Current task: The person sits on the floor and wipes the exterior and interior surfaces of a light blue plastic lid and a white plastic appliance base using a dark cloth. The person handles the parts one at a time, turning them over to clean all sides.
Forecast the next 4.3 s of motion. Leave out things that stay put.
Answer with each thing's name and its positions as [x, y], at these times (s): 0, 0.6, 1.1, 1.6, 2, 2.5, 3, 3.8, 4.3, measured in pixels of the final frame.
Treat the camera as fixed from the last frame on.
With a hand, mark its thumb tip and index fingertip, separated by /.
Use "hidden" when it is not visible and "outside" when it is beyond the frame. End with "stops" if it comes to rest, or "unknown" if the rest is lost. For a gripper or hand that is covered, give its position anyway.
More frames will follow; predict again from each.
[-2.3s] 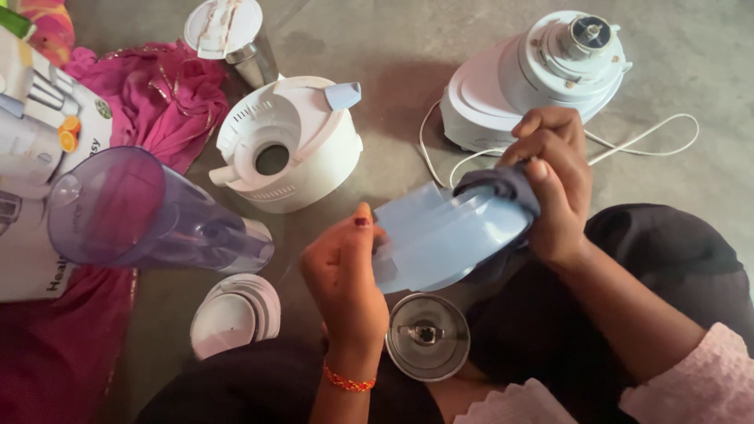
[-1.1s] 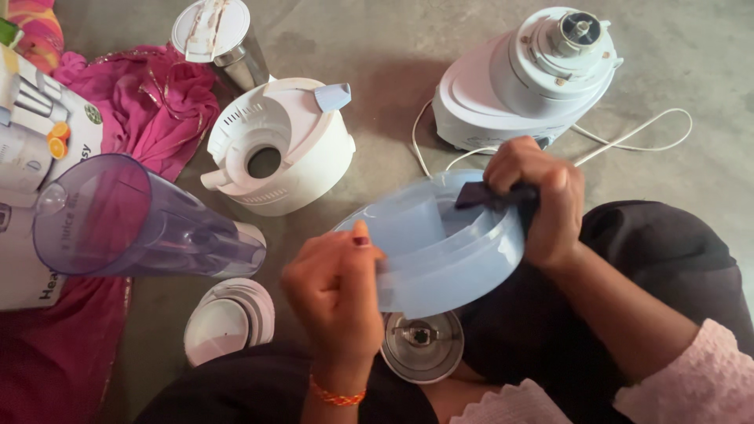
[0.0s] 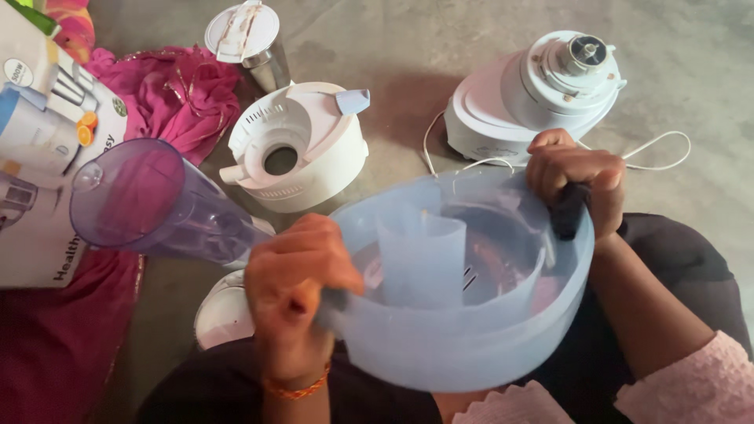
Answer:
light blue translucent plastic lid: [454, 280] [481, 209] [422, 190] [406, 177] [402, 179] [424, 169] [439, 195] [414, 184] [431, 207]
dark cloth: [567, 212] [558, 193] [488, 176] [489, 184] [474, 219] [471, 215] [463, 225] [402, 248] [464, 236]
left hand: [332, 269]/[347, 292] [354, 208]/[372, 230] [331, 225]/[359, 201] [320, 212]/[342, 188] [315, 221]/[332, 196] [333, 217]/[352, 195] [353, 226]/[374, 209] [341, 230]/[370, 215] [377, 222]/[400, 218]
right hand: [623, 171]/[560, 206] [652, 149]/[601, 127] [456, 229]/[442, 167] [483, 164]/[480, 117] [474, 195]/[467, 179] [481, 194]/[468, 160] [476, 227]/[459, 143] [403, 288]/[391, 261] [474, 151]/[479, 135]

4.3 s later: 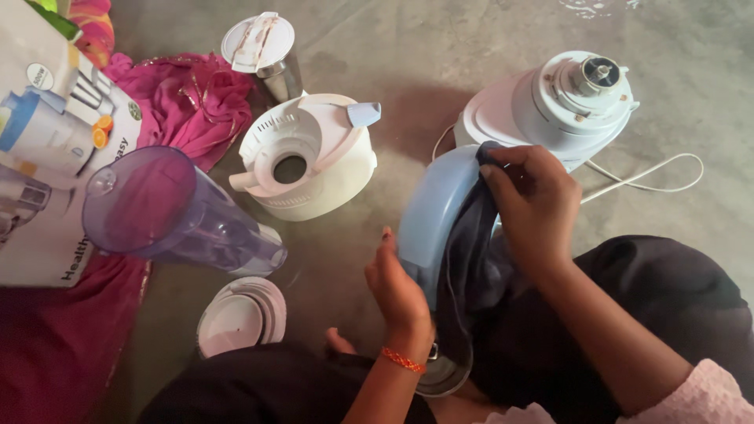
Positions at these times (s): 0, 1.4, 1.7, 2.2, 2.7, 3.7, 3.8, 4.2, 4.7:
light blue translucent plastic lid: [438, 221] [402, 229] [385, 246] [370, 268] [374, 271] [374, 271] [374, 271] [378, 273] [394, 250]
dark cloth: [471, 253] [488, 263] [488, 263] [488, 263] [471, 262] [581, 121] [577, 123] [578, 131] [551, 157]
white plastic juicer housing with spout: [306, 157] [306, 157] [306, 157] [306, 157] [306, 157] [370, 147] [393, 154] [395, 160] [395, 160]
left hand: [383, 234]/[406, 230] [297, 214]/[313, 208] [325, 226]/[311, 231] [311, 249]/[297, 254] [341, 231]/[310, 222] [380, 192]/[367, 159] [405, 201]/[397, 164] [364, 255]/[314, 213] [379, 246]/[329, 197]
right hand: [484, 167]/[489, 151] [493, 175]/[477, 189] [452, 207]/[455, 226] [427, 239]/[434, 247] [467, 259]/[466, 234] [577, 136]/[593, 122] [574, 137]/[588, 123] [566, 139]/[581, 121] [508, 167]/[522, 140]

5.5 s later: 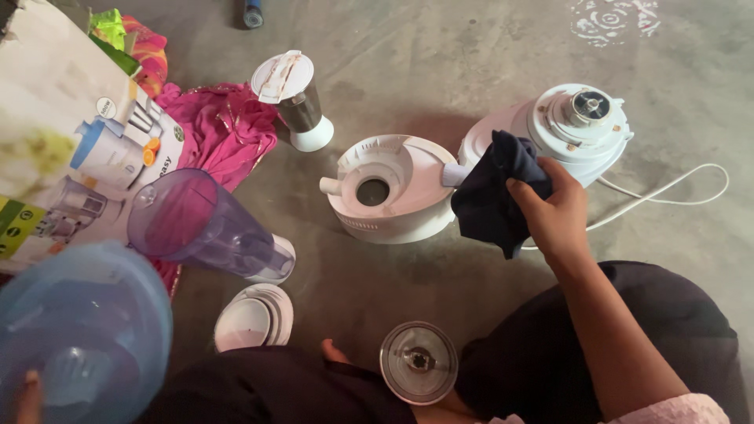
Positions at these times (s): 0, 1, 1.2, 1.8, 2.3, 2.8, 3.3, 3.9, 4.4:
light blue translucent plastic lid: hidden [166, 345] [170, 334] [175, 330] [168, 329] stops
dark cloth: [497, 192] [402, 187] [401, 208] [407, 234] [551, 171] [415, 227] [412, 255] [371, 203] [378, 210]
white plastic juicer housing with spout: [392, 188] [384, 184] [397, 189] [399, 245] [405, 245] [384, 222] [394, 232] [403, 243] [411, 244]
right hand: [513, 184]/[525, 164] [417, 214]/[403, 186] [412, 229]/[404, 207] [429, 262]/[428, 216] [552, 185]/[551, 163] [440, 258]/[427, 207] [458, 282]/[442, 250] [381, 243]/[374, 208] [399, 231]/[385, 223]

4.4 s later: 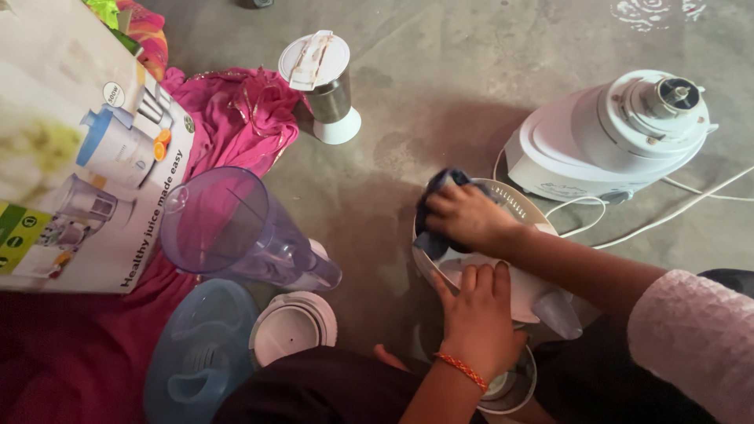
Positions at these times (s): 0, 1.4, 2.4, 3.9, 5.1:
dark cloth: [442, 214] [467, 204] [563, 141] [510, 222] [533, 278]
white plastic juicer housing with spout: [485, 253] [498, 265] [544, 258] [511, 263] [433, 184]
left hand: [523, 334]/[496, 263] [524, 325]/[503, 263] [427, 260]/[436, 275] [408, 249]/[427, 240] [338, 251]/[379, 215]
right hand: [448, 234]/[432, 225] [487, 222]/[464, 201] [576, 180]/[564, 146] [523, 285]/[512, 223] [468, 310]/[461, 295]

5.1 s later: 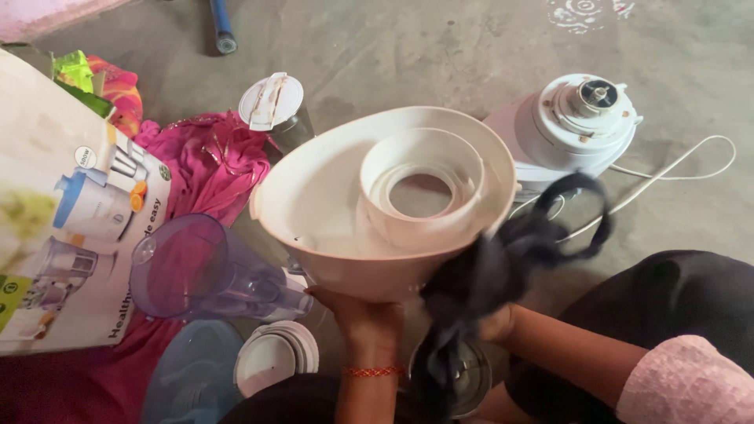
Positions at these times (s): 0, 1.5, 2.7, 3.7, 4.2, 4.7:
dark cloth: [489, 280] [511, 240] [444, 271] [526, 220] [472, 236] [495, 374]
white plastic juicer housing with spout: [386, 203] [486, 299] [461, 278] [431, 263] [424, 261] [461, 282]
left hand: [309, 276]/[346, 236] [354, 255]/[389, 230] [330, 256]/[363, 223] [313, 252]/[346, 214] [322, 256]/[354, 220] [343, 261]/[379, 227]
right hand: [434, 318]/[425, 304] [483, 288]/[460, 233] [451, 363]/[437, 330] [480, 250]/[477, 225] [479, 264]/[454, 210] [460, 281]/[447, 255]

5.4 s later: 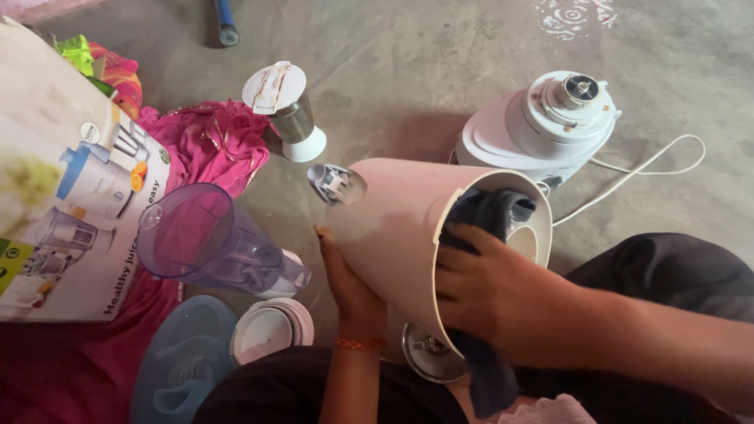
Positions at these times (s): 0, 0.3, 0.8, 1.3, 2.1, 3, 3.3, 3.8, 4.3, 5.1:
dark cloth: [485, 241] [447, 224] [414, 211] [417, 210] [412, 214] [390, 219] [434, 223] [436, 281] [439, 285] [388, 226]
white plastic juicer housing with spout: [430, 247] [417, 232] [409, 223] [418, 228] [406, 226] [420, 236] [412, 239] [409, 245] [405, 237] [402, 228]
left hand: [320, 238]/[353, 207] [311, 227]/[343, 195] [310, 229]/[339, 199] [318, 231]/[345, 203] [310, 235]/[335, 208] [317, 234]/[346, 208] [318, 232]/[347, 207] [325, 233]/[358, 210] [313, 243]/[341, 216] [307, 242]/[333, 213]
right hand: [464, 326]/[439, 310] [430, 256]/[401, 229] [392, 249]/[363, 225] [384, 249]/[364, 218] [397, 250]/[385, 235] [406, 232]/[386, 204] [447, 221]/[442, 195] [435, 316]/[414, 270] [458, 271]/[454, 244] [374, 235]/[355, 219]

